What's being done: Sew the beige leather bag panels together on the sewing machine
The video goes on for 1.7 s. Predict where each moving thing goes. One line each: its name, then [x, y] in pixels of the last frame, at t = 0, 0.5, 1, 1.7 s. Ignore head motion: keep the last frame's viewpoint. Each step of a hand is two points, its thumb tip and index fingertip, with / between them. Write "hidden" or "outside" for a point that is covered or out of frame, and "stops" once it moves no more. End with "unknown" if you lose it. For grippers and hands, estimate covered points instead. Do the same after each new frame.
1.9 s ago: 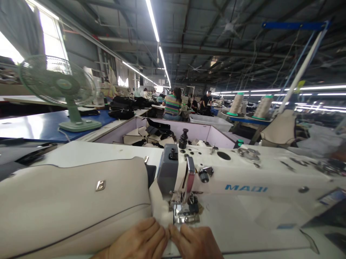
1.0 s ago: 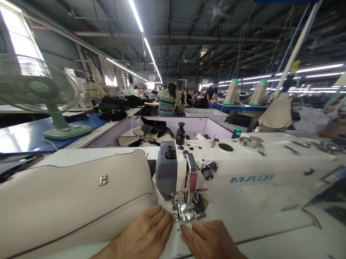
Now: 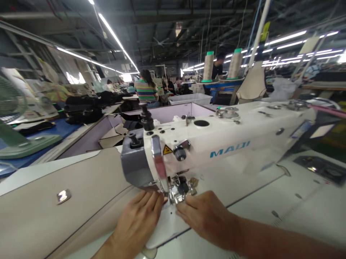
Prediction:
beige leather bag: [68, 209] [122, 211] [38, 233] outside
left hand: [160, 201]/[163, 201] [165, 203]/[162, 197] [160, 208]/[158, 200] outside
right hand: [178, 211]/[184, 216] [182, 205]/[187, 209] [184, 199]/[181, 201] [177, 204]/[179, 203]

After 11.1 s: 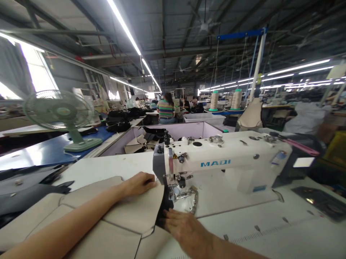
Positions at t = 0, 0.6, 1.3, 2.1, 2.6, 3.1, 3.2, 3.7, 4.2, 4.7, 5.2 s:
beige leather bag: [97, 219] [102, 224] [108, 212] [114, 208] [110, 212] [107, 218] [108, 218] [110, 217] [110, 218] [111, 219] [114, 224]
right hand: [167, 233]/[157, 227] [168, 228]/[165, 228] [168, 217]/[162, 219] [169, 217]/[163, 217] [169, 217]/[163, 221] [169, 229]/[162, 217] [169, 228]/[162, 216] [172, 226]/[167, 211] [174, 223]/[167, 210] [179, 227]/[169, 211] [177, 224]/[166, 211]

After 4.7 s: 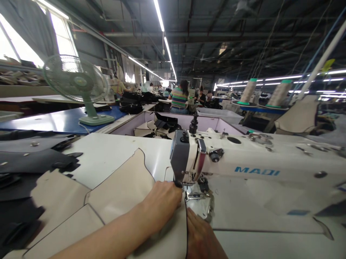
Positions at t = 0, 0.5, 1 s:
beige leather bag: [114, 205] [115, 213] [111, 216]
right hand: [187, 234]/[177, 211] [186, 231]/[175, 212] [186, 226]/[172, 213]

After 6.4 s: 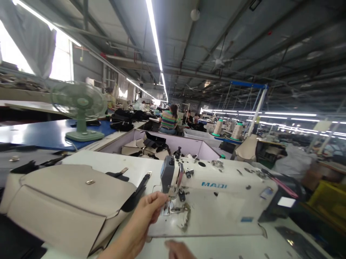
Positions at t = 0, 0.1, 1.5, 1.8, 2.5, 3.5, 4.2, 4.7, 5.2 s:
left hand: [170, 193]/[168, 204] [167, 194]/[166, 204] [176, 213]/[173, 218] [178, 194]/[176, 199] [171, 209]/[169, 215] [170, 198]/[171, 202] [173, 235]/[179, 229] unknown

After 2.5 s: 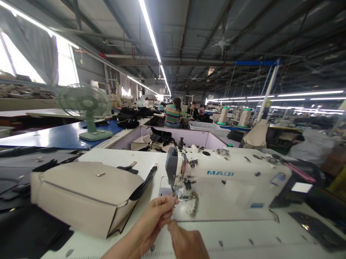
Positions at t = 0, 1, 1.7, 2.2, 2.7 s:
left hand: [176, 197]/[176, 203] [177, 187]/[178, 192] [180, 221]/[186, 215] unknown
right hand: [176, 234]/[168, 238] [189, 198]/[177, 187] [183, 197]/[180, 202] [237, 211]/[228, 211] [296, 177]/[304, 187]

